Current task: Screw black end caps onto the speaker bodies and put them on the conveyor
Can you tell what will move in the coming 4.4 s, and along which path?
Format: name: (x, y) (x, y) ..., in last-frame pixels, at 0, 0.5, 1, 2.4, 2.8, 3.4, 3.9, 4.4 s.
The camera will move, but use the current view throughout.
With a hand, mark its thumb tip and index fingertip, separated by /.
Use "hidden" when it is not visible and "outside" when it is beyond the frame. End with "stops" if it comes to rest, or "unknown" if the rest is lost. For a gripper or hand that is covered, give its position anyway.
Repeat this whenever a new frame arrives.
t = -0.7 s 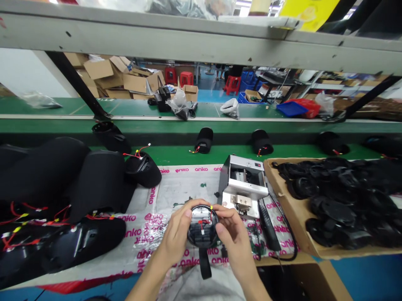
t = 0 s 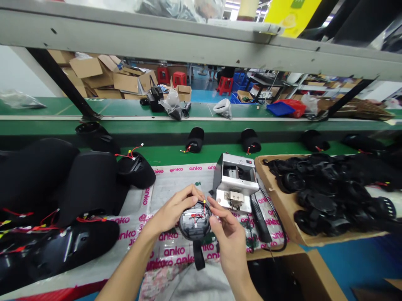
black electric screwdriver: (260, 219) (260, 219) hidden (270, 191) (286, 215) (270, 208) (257, 193) hidden
left hand: (198, 196)/(201, 204) (199, 196)/(212, 210) (200, 197)/(214, 212) (199, 194)/(213, 213) (199, 196)/(212, 212) stops
right hand: (210, 216)/(207, 212) (200, 241)/(210, 214) (253, 213)/(247, 215) (317, 192)/(246, 187) (338, 214)/(347, 223) (303, 227)/(234, 197) (224, 192)/(213, 216) unknown

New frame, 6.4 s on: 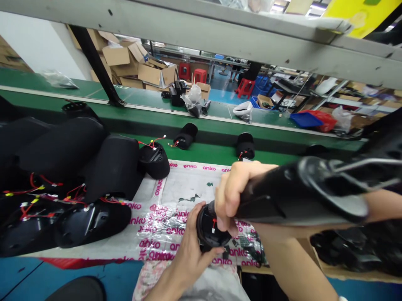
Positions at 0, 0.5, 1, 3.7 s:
black electric screwdriver: hidden hidden (350, 225) (370, 239)
left hand: (220, 249)/(199, 208) (217, 247)/(199, 208) (217, 245)/(198, 206) (198, 241)/(204, 213)

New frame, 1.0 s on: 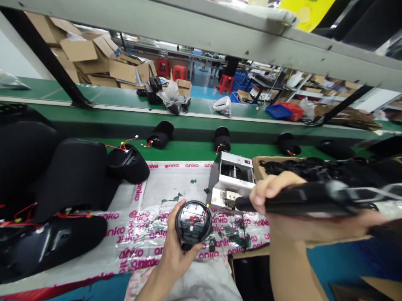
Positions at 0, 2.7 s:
black electric screwdriver: (298, 201) (313, 211)
left hand: (199, 241)/(178, 205) (178, 240)/(183, 211)
right hand: (390, 220)/(271, 195) outside/(289, 203)

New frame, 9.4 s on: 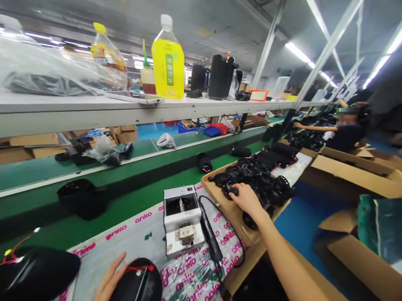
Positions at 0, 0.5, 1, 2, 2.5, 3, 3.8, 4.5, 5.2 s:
black round end cap with strap: (234, 191) (239, 196) (192, 287) (161, 250) (161, 258) (159, 265) (165, 266) (157, 284) (138, 300)
black cylindrical speaker body: hidden (140, 295) (136, 298) (135, 297) (134, 298) outside outside outside outside
right hand: (227, 190)/(229, 186) (236, 185)/(238, 193) outside/(181, 288) (173, 234)/(151, 234) (171, 241)/(149, 244) (159, 265)/(149, 250) (170, 249)/(156, 247) outside/(151, 253) outside/(152, 258)

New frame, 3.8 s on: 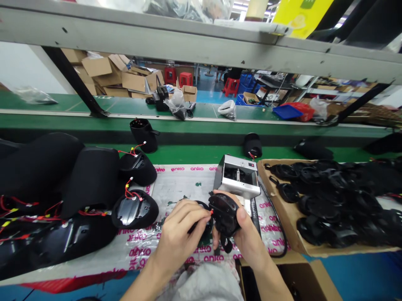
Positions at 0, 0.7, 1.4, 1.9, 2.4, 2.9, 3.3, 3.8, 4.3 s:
black electric screwdriver: (256, 217) (256, 217) (256, 217) (256, 217) (256, 217) (256, 217) (256, 217) (256, 217) (294, 222)
black round end cap with strap: (224, 214) (216, 221) (196, 221) (196, 222) (194, 219) (191, 219) (192, 218) (198, 224) (199, 225)
black cylindrical speaker body: (200, 224) (194, 224) (195, 227) (196, 227) (194, 225) (191, 225) (192, 224) (197, 229) (199, 229)
left hand: (204, 214)/(210, 219) (199, 216)/(205, 221) (184, 206)/(196, 199) (178, 217)/(183, 212) (176, 213)/(186, 202) (186, 231)/(190, 199) (196, 193)/(199, 200) (204, 198)/(216, 217) (206, 199)/(217, 217)
right hand: (237, 205)/(214, 195) (211, 244)/(211, 197) (201, 235)/(208, 201) (210, 224)/(212, 208) (208, 219)/(207, 207) (208, 218)/(205, 207) (208, 219)/(206, 211) (255, 200)/(257, 201) (313, 214)/(287, 204)

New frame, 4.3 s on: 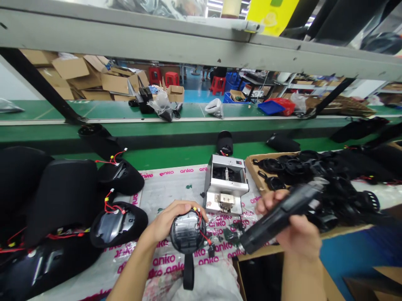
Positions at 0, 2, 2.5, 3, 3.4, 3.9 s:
black electric screwdriver: (280, 217) hidden (149, 208) hidden (285, 217) (266, 203)
left hand: (193, 204)/(207, 221) (190, 210)/(198, 214) unknown
right hand: (295, 208)/(273, 200) (194, 218)/(164, 237) unknown

